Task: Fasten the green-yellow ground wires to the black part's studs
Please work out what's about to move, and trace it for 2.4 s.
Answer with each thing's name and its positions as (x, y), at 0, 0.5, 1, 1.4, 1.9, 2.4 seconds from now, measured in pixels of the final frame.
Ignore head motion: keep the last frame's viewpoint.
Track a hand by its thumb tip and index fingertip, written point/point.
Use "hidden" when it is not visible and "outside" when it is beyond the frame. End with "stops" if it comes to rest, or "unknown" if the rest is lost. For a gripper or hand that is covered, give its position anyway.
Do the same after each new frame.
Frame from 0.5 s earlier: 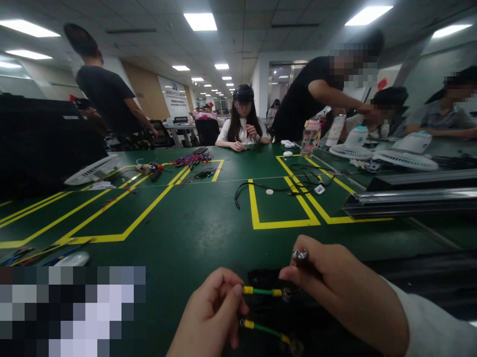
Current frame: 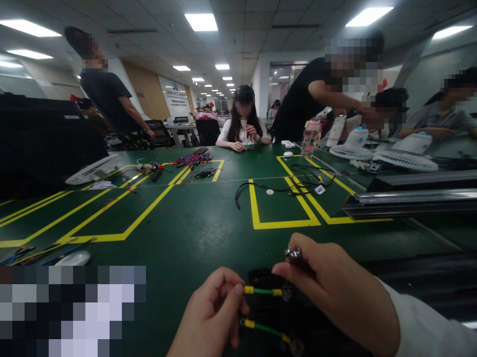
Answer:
silver metal wrench: (293, 257) (297, 264) (320, 263) (321, 275) (318, 264) (326, 284)
right hand: (278, 261)/(295, 274) (286, 266)/(292, 276) (303, 265)/(308, 277) (307, 278)/(310, 290) (314, 265)/(312, 280) (311, 289)/(320, 298)

